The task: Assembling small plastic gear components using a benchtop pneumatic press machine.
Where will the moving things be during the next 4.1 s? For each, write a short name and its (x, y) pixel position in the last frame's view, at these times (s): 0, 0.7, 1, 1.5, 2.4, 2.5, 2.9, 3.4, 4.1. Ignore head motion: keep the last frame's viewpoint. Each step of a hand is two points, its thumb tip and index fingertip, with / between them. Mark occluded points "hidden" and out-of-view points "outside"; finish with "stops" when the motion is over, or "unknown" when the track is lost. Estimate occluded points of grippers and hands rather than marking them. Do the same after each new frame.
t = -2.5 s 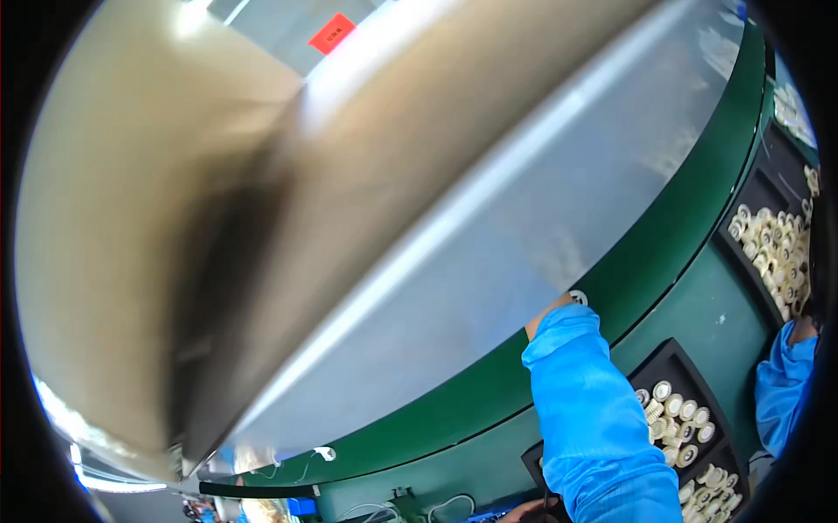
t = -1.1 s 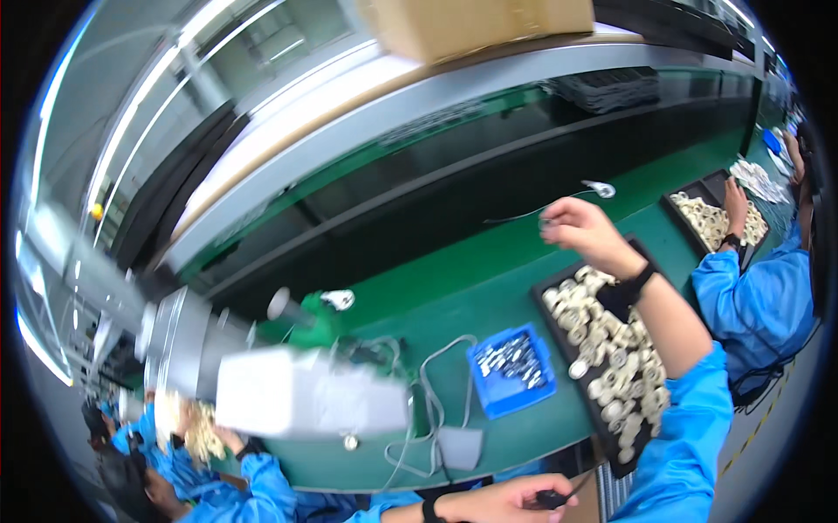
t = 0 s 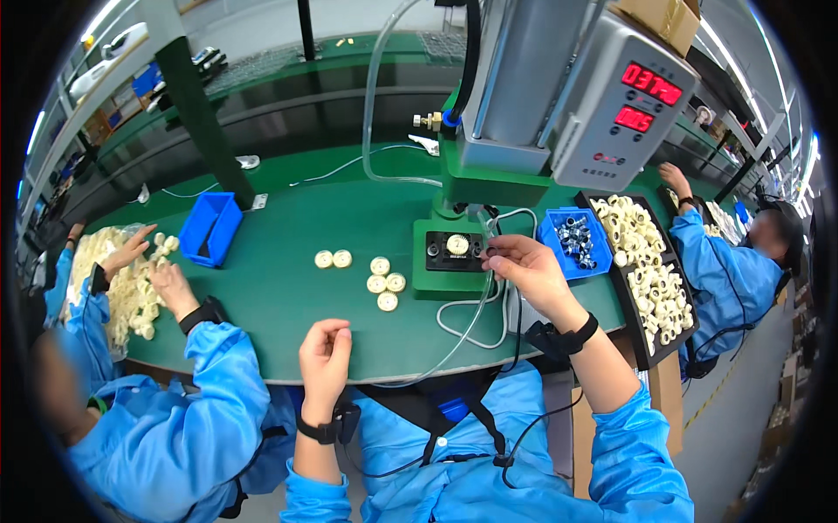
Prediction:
small metal ring: (486, 255) (464, 239) (464, 237) hidden hidden hidden hidden hidden hidden
left hand: (347, 331)/(348, 324) (336, 334)/(335, 328) (334, 332)/(334, 326) (336, 331)/(336, 326) (336, 320)/(338, 315) (337, 318)/(339, 312) (356, 318)/(356, 313) (348, 322)/(349, 318) (367, 328)/(369, 323)
right hand: (494, 259)/(489, 241) (471, 233)/(464, 222) (470, 224)/(463, 216) (514, 239)/(515, 212) (539, 329)/(528, 303) (542, 327)/(531, 302) (544, 328)/(540, 301) (575, 292)/(576, 279) (588, 230)/(591, 226)

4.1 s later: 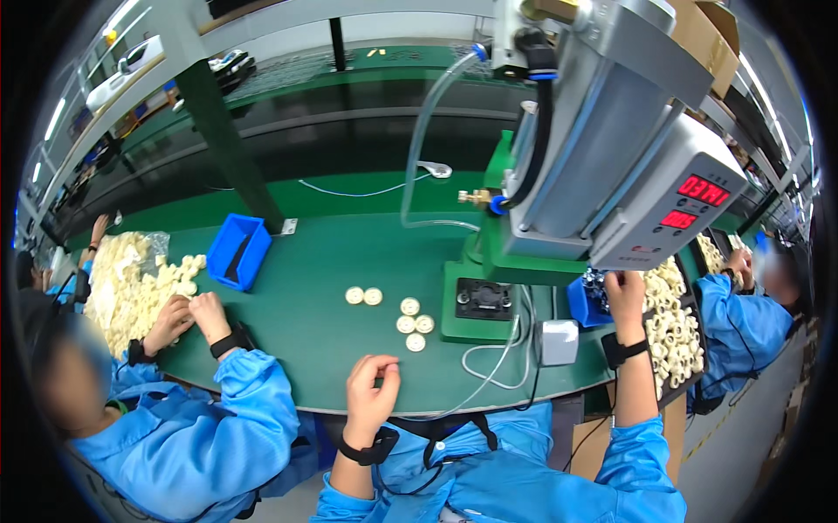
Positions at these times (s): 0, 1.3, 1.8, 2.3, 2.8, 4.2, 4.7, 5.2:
cream plastic gear: (415, 343) (417, 342) (419, 346) (420, 348) (418, 349) (481, 293) (491, 291) (491, 291)
small metal ring: hidden (673, 295) (615, 305) (510, 315) (492, 286) (578, 353) hidden hidden
left hand: (392, 364)/(394, 359) (407, 354)/(403, 344) (414, 355)/(410, 346) (420, 357)/(417, 348) (423, 357)/(418, 349) (455, 306)/(454, 279) (350, 352)/(349, 342) (371, 360)/(373, 355)
right hand: (609, 272)/(612, 268) (651, 307)/(673, 293) (651, 296)/(669, 278) (528, 310)/(521, 304) (507, 283)/(500, 274) (585, 357)/(580, 345) (555, 348)/(555, 334) (580, 281)/(585, 269)

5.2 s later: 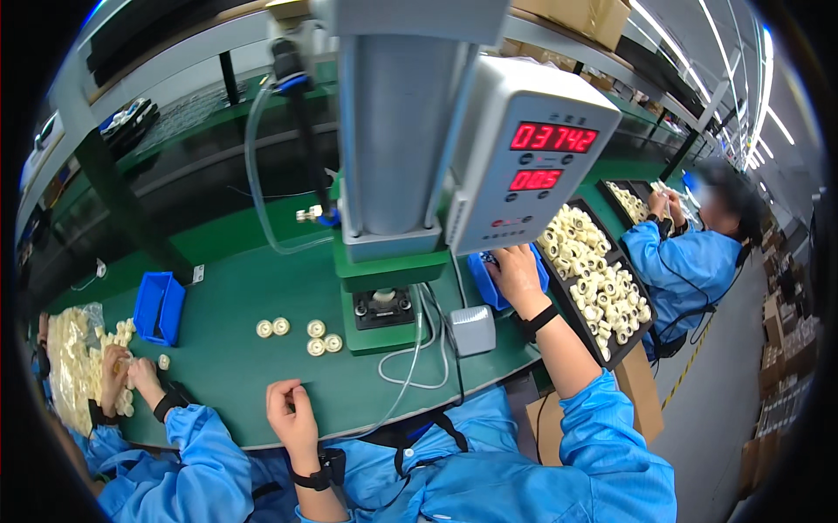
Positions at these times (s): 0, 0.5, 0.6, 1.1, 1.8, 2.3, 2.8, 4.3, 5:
cream plastic gear: (384, 297) hidden hidden hidden (592, 299) hidden hidden hidden hidden
cream plastic gear: (263, 328) (263, 328) (263, 328) (263, 328) (273, 349) (376, 300) (378, 302) hidden hidden
cream plastic gear: (280, 326) (280, 326) (280, 326) (280, 326) (280, 326) (280, 326) (280, 326) (304, 370) (379, 304)
small metal ring: hidden (516, 254) (506, 265) hidden hidden (494, 338) (395, 291) hidden hidden
left hand: (297, 390)/(297, 385) (306, 389)/(306, 385) (307, 389)/(307, 384) (291, 354)/(277, 330) (282, 351)/(269, 340) (380, 311)/(369, 293) (346, 355)/(323, 323) (307, 378)/(292, 360) (374, 318)/(359, 298)
right hand: (489, 266)/(492, 252) (510, 258)/(517, 254) (501, 270)/(510, 271) (375, 296)/(398, 252) (579, 295)/(593, 285) (485, 345)/(495, 327) (381, 295)/(393, 267) (497, 269)/(501, 268) (444, 325)/(445, 291)

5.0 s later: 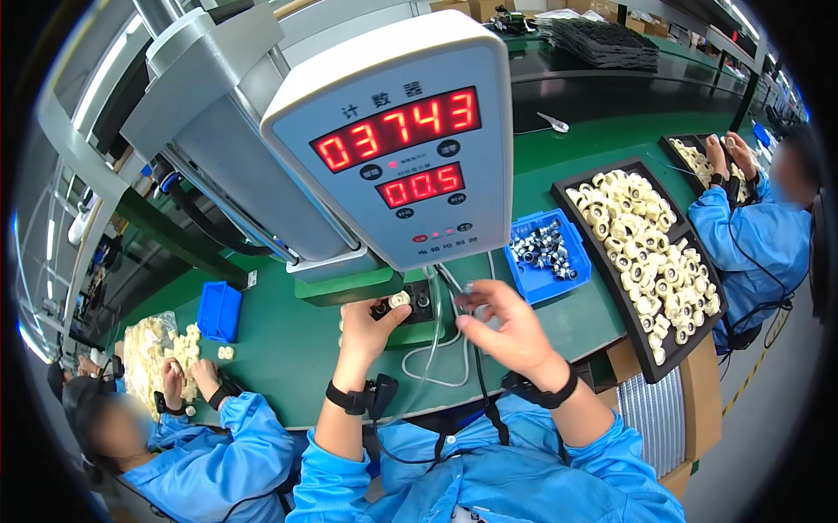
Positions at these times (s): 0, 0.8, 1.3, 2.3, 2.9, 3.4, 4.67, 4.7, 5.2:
small metal ring: (463, 299) (647, 226) (557, 303) (516, 312) (516, 312) (519, 328) hidden hidden hidden
left hand: (404, 311)/(392, 291) (318, 381)/(309, 372) (315, 383)/(307, 375) (320, 382)/(314, 376) (319, 384)/(311, 377) (325, 390)/(318, 381) (355, 381)/(346, 367) (353, 381)/(342, 364) (351, 364)/(342, 347)
right hand: (460, 324)/(465, 286) (612, 253)/(646, 226) (566, 299)/(560, 298) (528, 312)/(514, 298) (528, 314)/(513, 297) (536, 329)/(517, 312) (496, 339)/(490, 313) (500, 342)/(495, 317) (517, 314)/(516, 305)

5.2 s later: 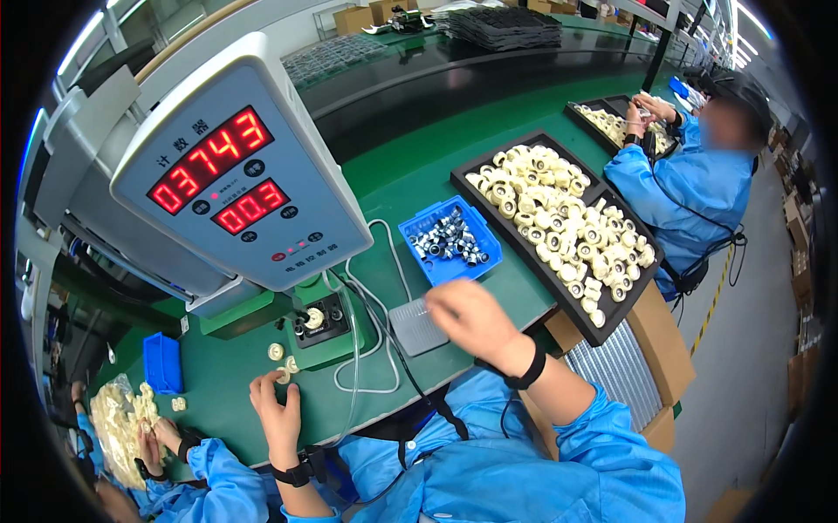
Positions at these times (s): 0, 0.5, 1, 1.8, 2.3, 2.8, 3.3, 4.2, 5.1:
cream plastic gear: (313, 318) hidden hidden hidden (545, 221) hidden hidden hidden hidden
cream plastic gear: (283, 377) (292, 381) (315, 317) (313, 318) (313, 318) (313, 318) (313, 318) (313, 318) hidden
cream plastic gear: (292, 365) (292, 365) (292, 365) (292, 365) (292, 365) (292, 365) (292, 365) (297, 373) (312, 320)
small metal ring: hidden hidden (446, 255) (332, 282) (558, 217) (330, 326) (318, 307) hidden hidden
left hand: (292, 389)/(280, 374) (305, 384)/(288, 372) (332, 322)/(318, 303) (268, 399)/(244, 387) (272, 424)/(258, 418) (290, 426)/(281, 419) (293, 425)/(284, 419) (301, 380)/(294, 372) (330, 324)/(313, 306)
right hand: (436, 309)/(433, 300) (452, 249)/(451, 246) (446, 263)/(455, 259) (321, 319)/(336, 273) (540, 231)/(553, 215) (329, 340)/(334, 322) (305, 309)/(315, 270) (416, 321)/(415, 316) (438, 260)/(454, 259)

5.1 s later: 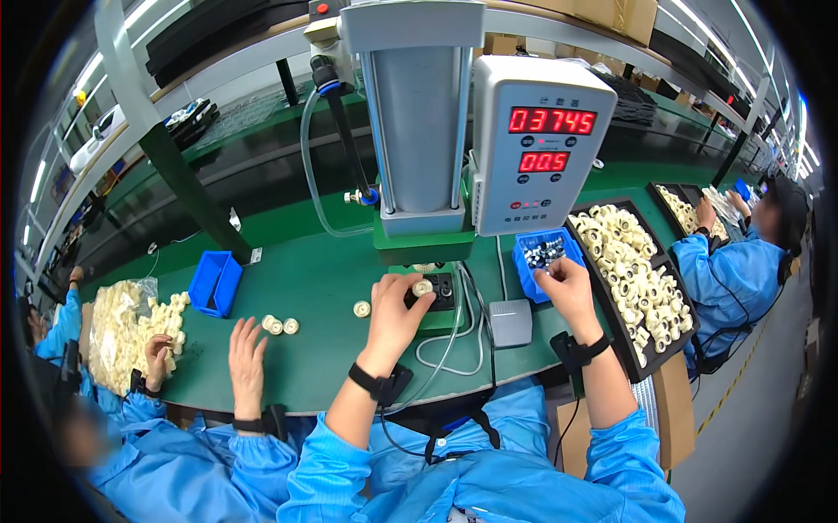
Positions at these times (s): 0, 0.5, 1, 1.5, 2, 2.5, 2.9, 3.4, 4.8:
cream plastic gear: (361, 309) (361, 309) (361, 309) (364, 313) (373, 333) (374, 333) (374, 334) (373, 333) (418, 287)
small metal ring: (545, 267) (532, 279) (516, 292) (499, 306) (433, 272) hidden hidden hidden hidden
left hand: (428, 300)/(418, 279) (427, 309)/(415, 279) (336, 357)/(322, 334) (363, 327)/(353, 308) (374, 343)/(362, 329) (375, 345)/(364, 331) (369, 349)/(359, 334) (370, 345)/(360, 333) (420, 310)/(405, 278)
right hand: (536, 275)/(548, 278) (422, 279)/(451, 235) (591, 261)/(617, 241) (501, 310)/(507, 299) (419, 274)/(435, 240) (446, 282)/(454, 253) (505, 331)/(502, 314) (532, 264)/(534, 260) (425, 279)/(446, 238)

